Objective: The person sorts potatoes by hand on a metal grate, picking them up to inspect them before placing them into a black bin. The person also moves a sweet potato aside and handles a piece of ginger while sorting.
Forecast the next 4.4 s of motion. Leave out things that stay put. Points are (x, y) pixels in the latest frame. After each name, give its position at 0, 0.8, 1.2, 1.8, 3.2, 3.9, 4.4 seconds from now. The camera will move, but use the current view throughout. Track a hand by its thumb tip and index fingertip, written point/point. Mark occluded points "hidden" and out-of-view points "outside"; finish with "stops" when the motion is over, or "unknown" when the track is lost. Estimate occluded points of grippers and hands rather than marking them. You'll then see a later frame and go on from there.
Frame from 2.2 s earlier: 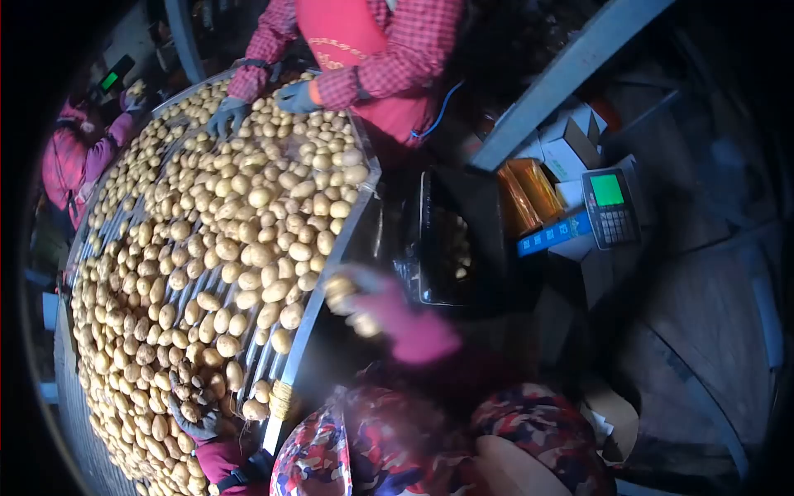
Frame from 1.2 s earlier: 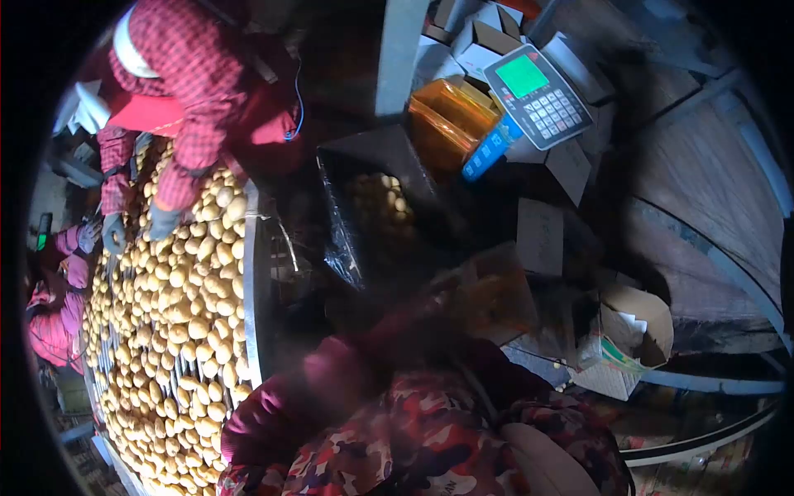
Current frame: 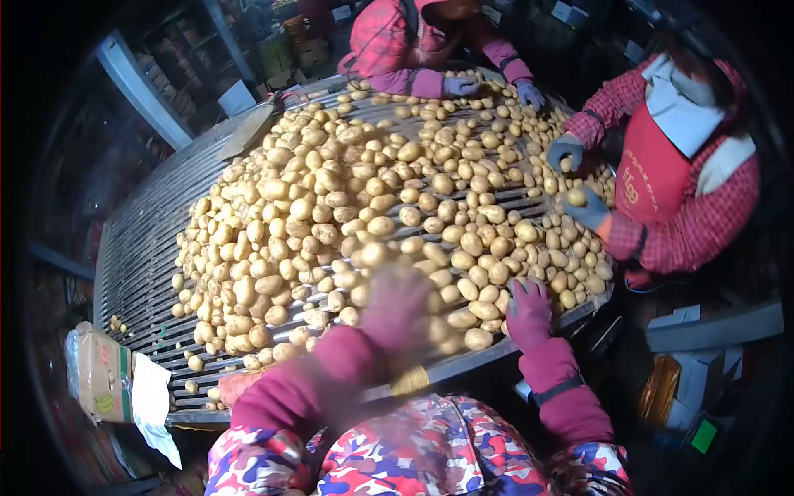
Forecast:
left hand: (418, 322)/(431, 280) (448, 196)/(450, 158) (403, 176)/(402, 148) (383, 198)/(381, 162) (378, 285)/(399, 278) (363, 270)/(386, 263) (352, 266)/(369, 251)
right hand: (509, 304)/(513, 284) (509, 302)/(511, 280) (511, 304)/(512, 282) (507, 309)/(512, 284) (510, 286)/(508, 271) (430, 185)/(432, 179) (401, 214)/(401, 206)

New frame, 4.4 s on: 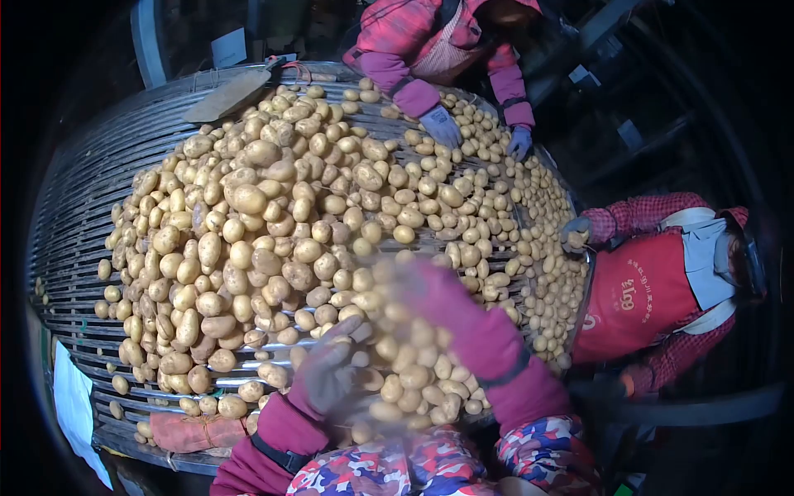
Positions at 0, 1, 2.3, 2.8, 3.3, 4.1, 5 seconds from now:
handful of blemished potatoes: hidden (341, 366) hidden (296, 378) (279, 370) (285, 369) (292, 377)
left hand: (338, 342)/(356, 320) (338, 346)/(353, 321) (302, 343)/(325, 309) (269, 349)/(306, 337) (253, 348)/(292, 334) (260, 349)/(299, 339) (262, 348)/(299, 338)
right hand: (401, 281)/(398, 266) (381, 230)/(378, 217) (314, 371)/(312, 313) (352, 293)/(345, 264) (377, 264)/(380, 242) (347, 271)/(349, 242) (357, 280)/(358, 261)

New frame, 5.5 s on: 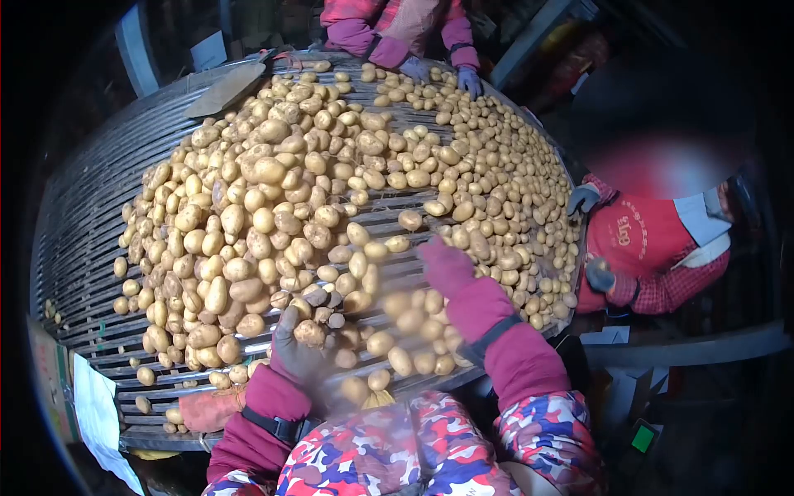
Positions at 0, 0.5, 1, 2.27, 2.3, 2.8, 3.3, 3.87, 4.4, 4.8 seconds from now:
handful of blemished potatoes: (311, 326) (314, 324) (412, 321) hidden hidden hidden hidden hidden hidden hidden
left hand: (288, 304)/(321, 293) (291, 303)/(322, 291) (425, 333)/(422, 302) (523, 429)/(542, 426) (517, 417)/(539, 413) (424, 331)/(438, 289) (451, 278)/(461, 239) (441, 211)/(444, 188) (467, 198)/(472, 170) (483, 287)/(508, 254)
right hand: (426, 265)/(424, 253) (416, 343)/(412, 326) (433, 338)/(429, 322) (521, 479)/(518, 474) (521, 479)/(518, 474) (561, 370)/(566, 359) (527, 307)/(537, 295) stops

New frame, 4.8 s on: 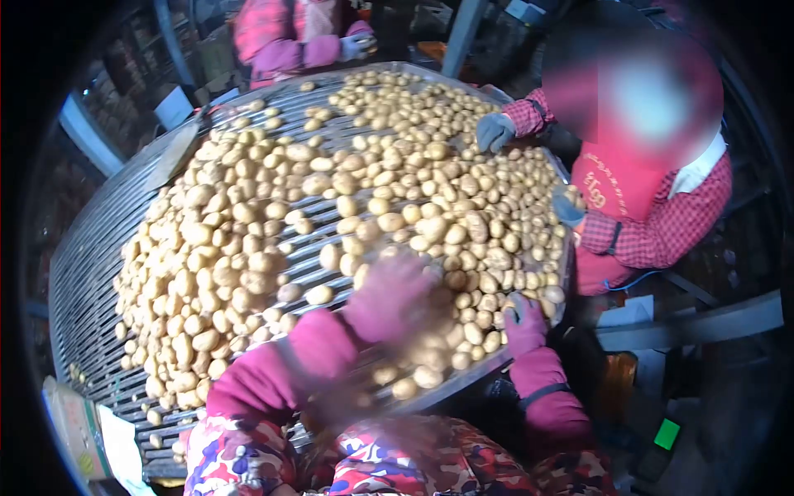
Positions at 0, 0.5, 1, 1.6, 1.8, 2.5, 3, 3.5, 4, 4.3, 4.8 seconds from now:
handful of blemished potatoes: hidden hidden hidden hidden hidden (344, 347) (289, 356) (279, 369) (284, 372) (278, 374) (289, 380)
left hand: (416, 308)/(435, 266) (254, 257)/(236, 225) (376, 258)/(385, 229) (356, 176)/(350, 173) (356, 190)/(346, 180) (348, 367)/(355, 339) (268, 354)/(289, 332) (256, 350)/(279, 347) (261, 347)/(285, 335) (260, 352)/(280, 324) (279, 362)/(286, 327)
right hand: (507, 311)/(515, 295) (507, 311)/(514, 295) (507, 311)/(515, 295) (508, 311)/(515, 294) (508, 311)/(515, 294) (507, 311)/(513, 294) (452, 289)/(446, 264) (342, 250)/(321, 230) (346, 259)/(342, 251) (354, 274)/(338, 248) (303, 337)/(288, 301)

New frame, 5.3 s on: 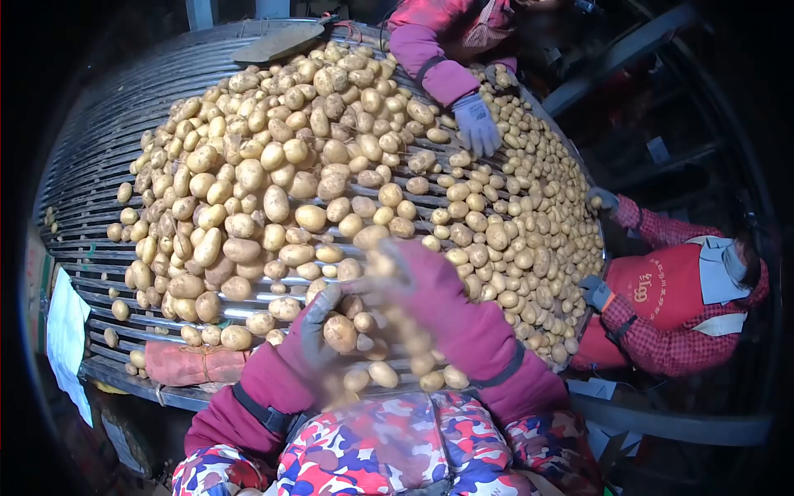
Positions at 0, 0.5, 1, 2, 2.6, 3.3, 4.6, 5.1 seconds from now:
handful of brownish potatoes: hidden hidden hidden hidden hidden hidden (488, 362) (478, 420)
left hand: (332, 287)/(371, 288) (334, 289)/(367, 302) (337, 298)/(372, 294) (346, 307)/(371, 276) (352, 311)/(381, 283) (353, 317)/(384, 287) (357, 301)/(385, 285) (354, 304)/(386, 301)
right hand: (372, 291)/(379, 250) (394, 243)/(393, 218) (392, 238)/(399, 219) (378, 195)/(372, 173) (412, 196)/(407, 178) (465, 239)/(466, 223) (474, 371)/(495, 343) (491, 430)/(495, 401)

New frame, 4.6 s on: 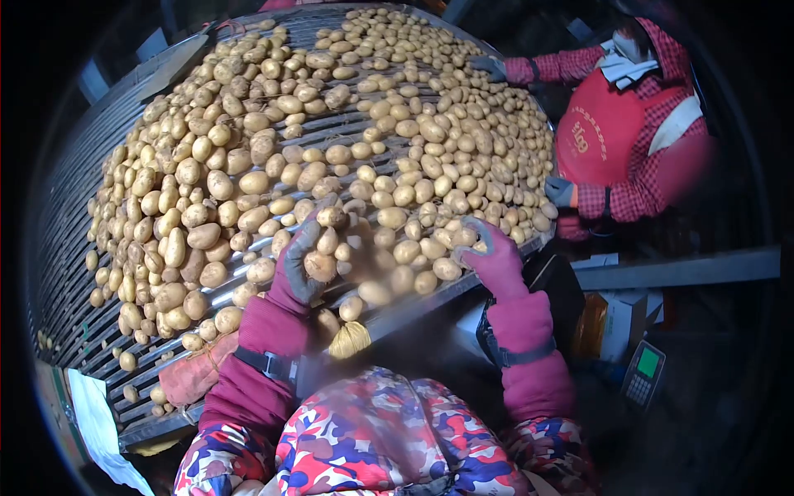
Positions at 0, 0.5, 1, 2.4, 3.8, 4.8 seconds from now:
handful of brownish potatoes: (466, 242) (482, 303) hidden hidden hidden hidden
left hand: (313, 223)/(335, 202) (312, 228)/(342, 216) (300, 214)/(334, 212) (441, 275)/(444, 241) (323, 299)/(300, 254) (321, 294)/(298, 254)
right hand: (457, 255)/(465, 222) (498, 307)/(491, 279) (548, 418)/(558, 417) (509, 375)/(515, 369) (442, 261)/(448, 229) (440, 265)/(444, 233)

